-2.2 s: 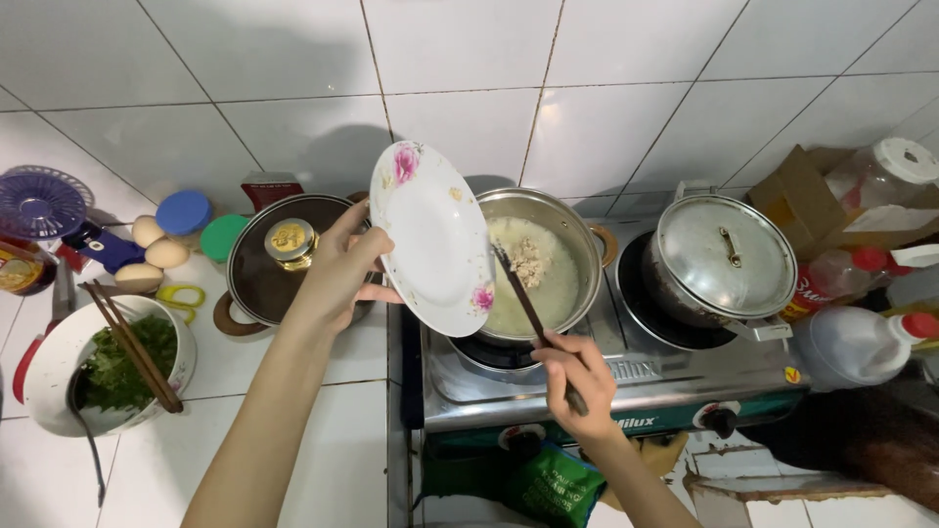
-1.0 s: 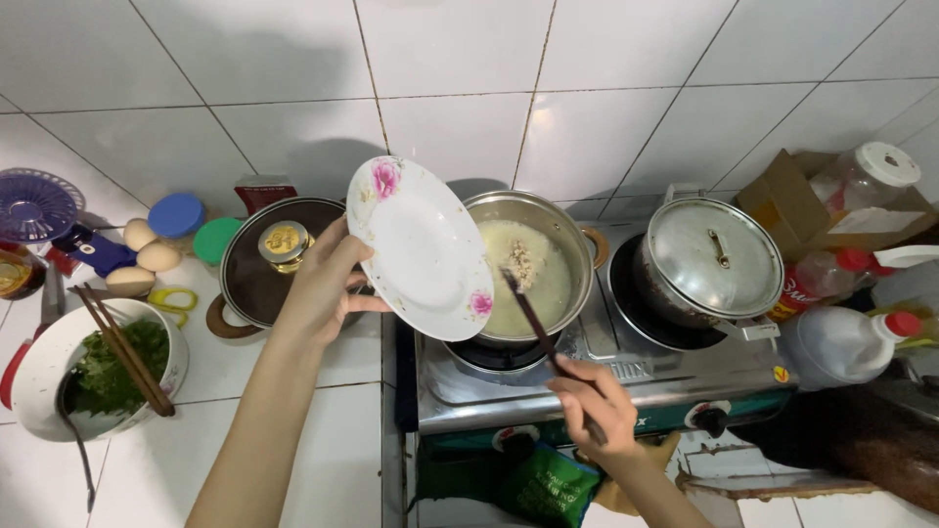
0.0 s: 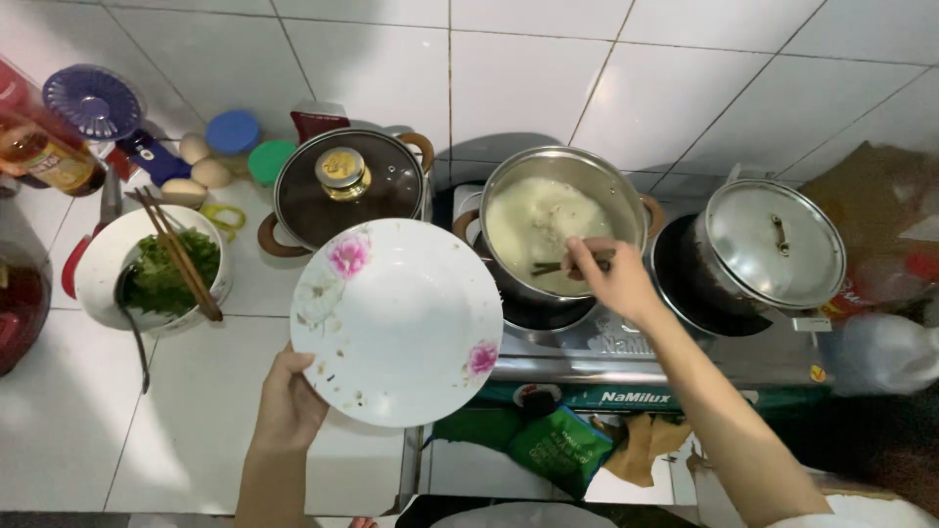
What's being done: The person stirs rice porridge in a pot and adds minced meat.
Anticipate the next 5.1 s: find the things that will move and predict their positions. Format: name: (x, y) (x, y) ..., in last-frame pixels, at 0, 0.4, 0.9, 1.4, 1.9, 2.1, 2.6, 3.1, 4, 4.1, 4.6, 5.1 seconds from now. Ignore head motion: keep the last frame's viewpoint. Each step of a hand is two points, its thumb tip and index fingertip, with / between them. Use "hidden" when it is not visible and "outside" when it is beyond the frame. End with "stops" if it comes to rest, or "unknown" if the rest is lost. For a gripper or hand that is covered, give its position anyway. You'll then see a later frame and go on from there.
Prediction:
white plate with pink flowers: (396, 321) (369, 378) (332, 385) (319, 389) stops
pair of dark chopsticks: (572, 265) (584, 221) (599, 223) (607, 252) (597, 277) (594, 241) (608, 256) (611, 248) (557, 219) (548, 246) (546, 215) (609, 247)
left hand: (305, 356)/(322, 329) (290, 420)/(310, 390) (265, 430)/(282, 407) (241, 427)/(263, 419) (244, 413)/(234, 408) (268, 406)/(239, 396) (412, 311)/(406, 326) (421, 320)/(418, 313) (414, 315)/(418, 293) (416, 312)/(420, 297) (416, 310)/(421, 303) (419, 312)/(424, 305)
right hand: (572, 243)/(569, 266) (577, 203)/(581, 218) (588, 196)/(592, 220) (595, 237)/(603, 251) (591, 256)/(596, 277) (592, 221)/(593, 236) (605, 241)/(609, 256) (601, 235)/(606, 250) (554, 199)/(556, 222) (544, 223)/(547, 251) (538, 192)/(546, 213) (590, 218)/(595, 236)

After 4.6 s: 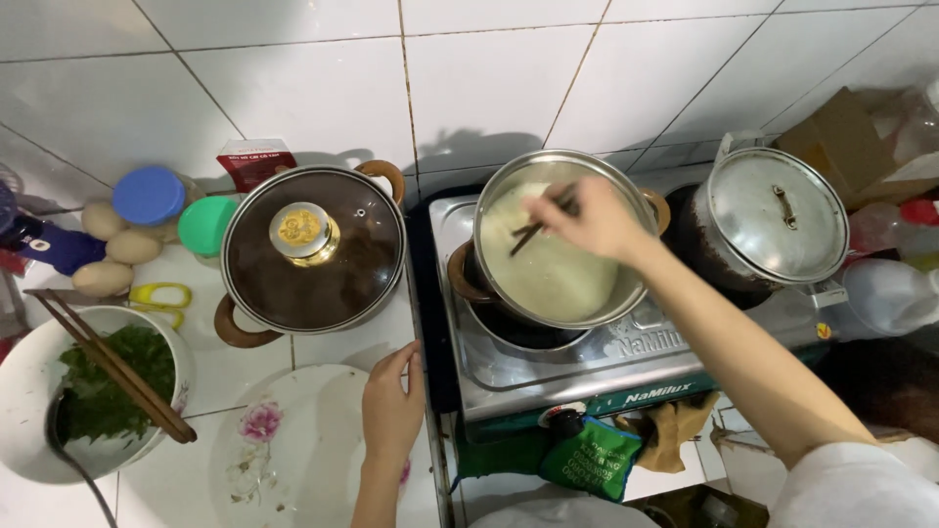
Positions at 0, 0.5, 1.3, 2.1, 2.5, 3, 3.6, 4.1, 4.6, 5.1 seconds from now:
pair of dark chopsticks: (541, 221) (623, 253) (574, 213) (558, 255) (597, 233) (601, 232) (592, 226) (612, 224) (608, 274) (544, 246)
left hand: (415, 354)/(416, 342) (418, 355)/(420, 342) (424, 358)/(423, 347) (414, 356)/(412, 335) (425, 358)/(423, 340) stops
right hand: (530, 200)/(539, 217) (598, 224)/(603, 240) (565, 199)/(567, 207) (550, 236)/(550, 258) (586, 223)/(588, 229) (586, 224)/(584, 228) (583, 205)/(582, 222) (601, 212)/(604, 217) (590, 251)/(595, 265) (530, 230)/(536, 251)

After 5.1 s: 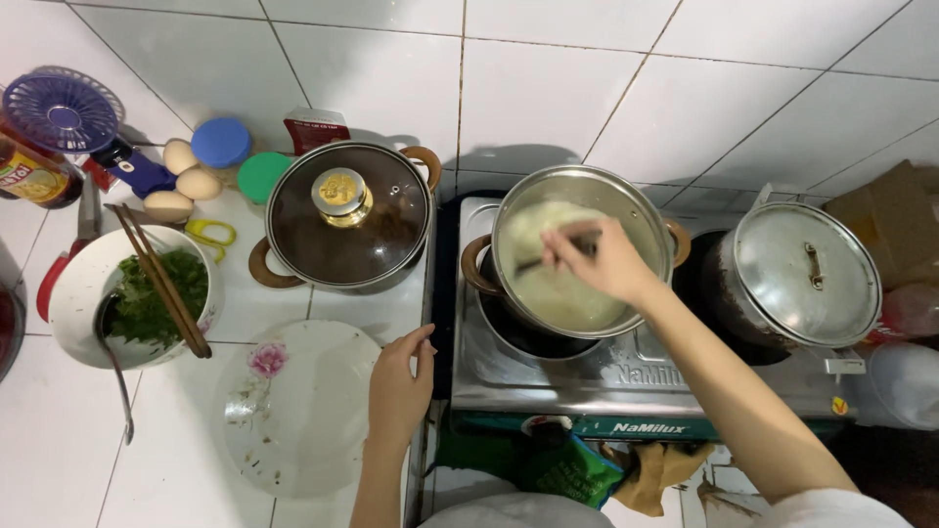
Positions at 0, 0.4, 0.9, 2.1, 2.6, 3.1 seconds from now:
pair of dark chopsticks: (556, 254) (618, 234) (616, 284) (620, 288) (599, 301) (590, 297)
right hand: (545, 235)/(548, 258) (599, 221)/(606, 230) (599, 270)/(607, 289) (610, 275)/(612, 289) (594, 287)/(595, 306) (578, 288)/(581, 299)

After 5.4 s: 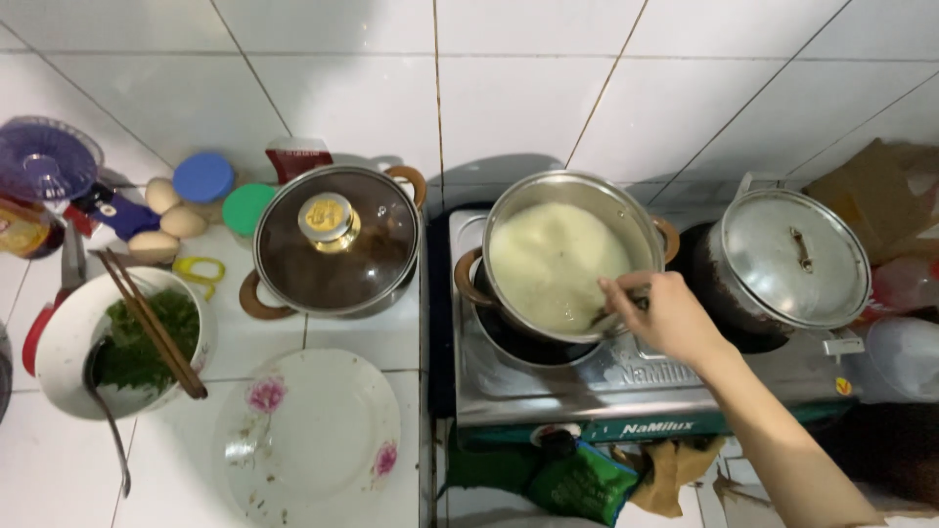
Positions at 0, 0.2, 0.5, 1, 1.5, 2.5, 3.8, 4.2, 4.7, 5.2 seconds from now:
pair of dark chopsticks: (618, 309) (604, 253) (583, 321) (574, 288) (551, 256) (612, 278) (557, 247) (616, 291) (594, 315) (549, 291)
right hand: (597, 283)/(605, 302) (590, 248)/(592, 261) (566, 307)/(565, 315) (567, 270)/(570, 289) (541, 245)/(541, 255) (597, 263)/(601, 276) (546, 240)/(546, 251) (597, 279)/(602, 286) (574, 296)/(576, 313) (534, 281)/(538, 292)

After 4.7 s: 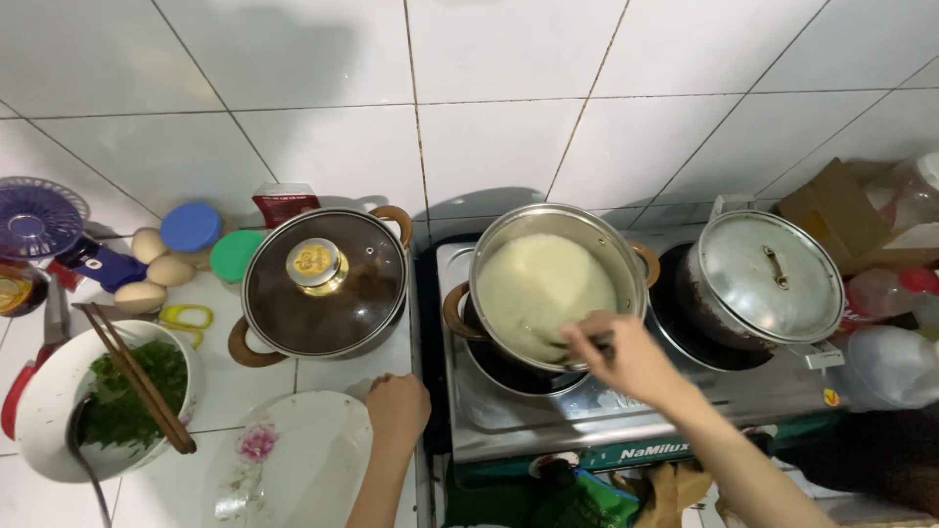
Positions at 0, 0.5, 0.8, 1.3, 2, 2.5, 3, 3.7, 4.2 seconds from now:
pair of dark chopsticks: (584, 346) (539, 325) (602, 307) (578, 344) (585, 305) (577, 345) (533, 318) (571, 329) (550, 328)
right hand: (563, 330)/(567, 345) (524, 318)/(528, 327) (577, 300)/(585, 310) (555, 327)/(561, 339) (562, 300)/(570, 309) (556, 322)/(559, 337) (520, 302)/(530, 322) (548, 304)/(556, 324) (540, 312)/(547, 334)

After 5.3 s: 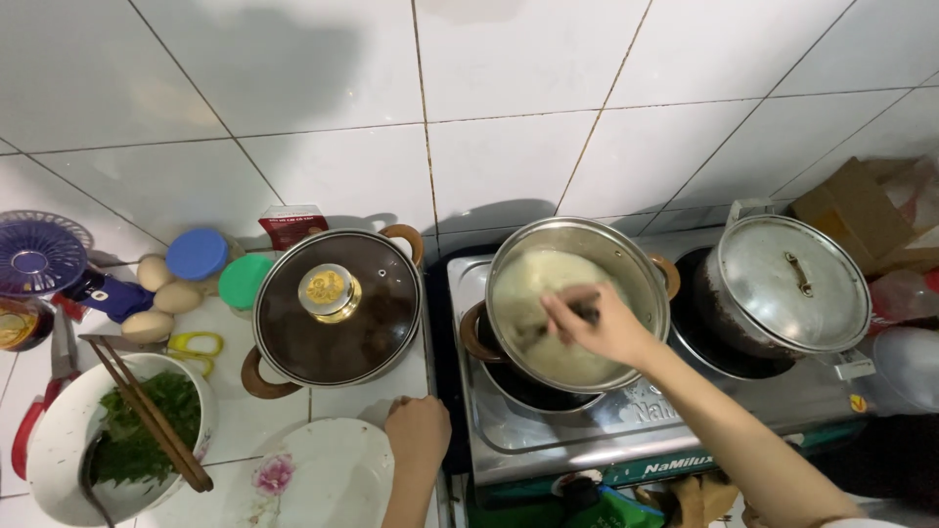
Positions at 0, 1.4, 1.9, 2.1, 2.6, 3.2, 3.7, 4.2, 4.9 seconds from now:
pair of dark chopsticks: (555, 323) (624, 315) (549, 316) (606, 331) (544, 287) (582, 328) (619, 359) (565, 331) (558, 324)
right hand: (548, 297)/(556, 326) (595, 293)/(603, 313) (535, 308)/(542, 321) (587, 331)/(592, 338) (531, 271)/(540, 300) (561, 319)/(577, 339) (580, 353)/(600, 364) (554, 306)/(562, 333) (553, 303)/(561, 329)

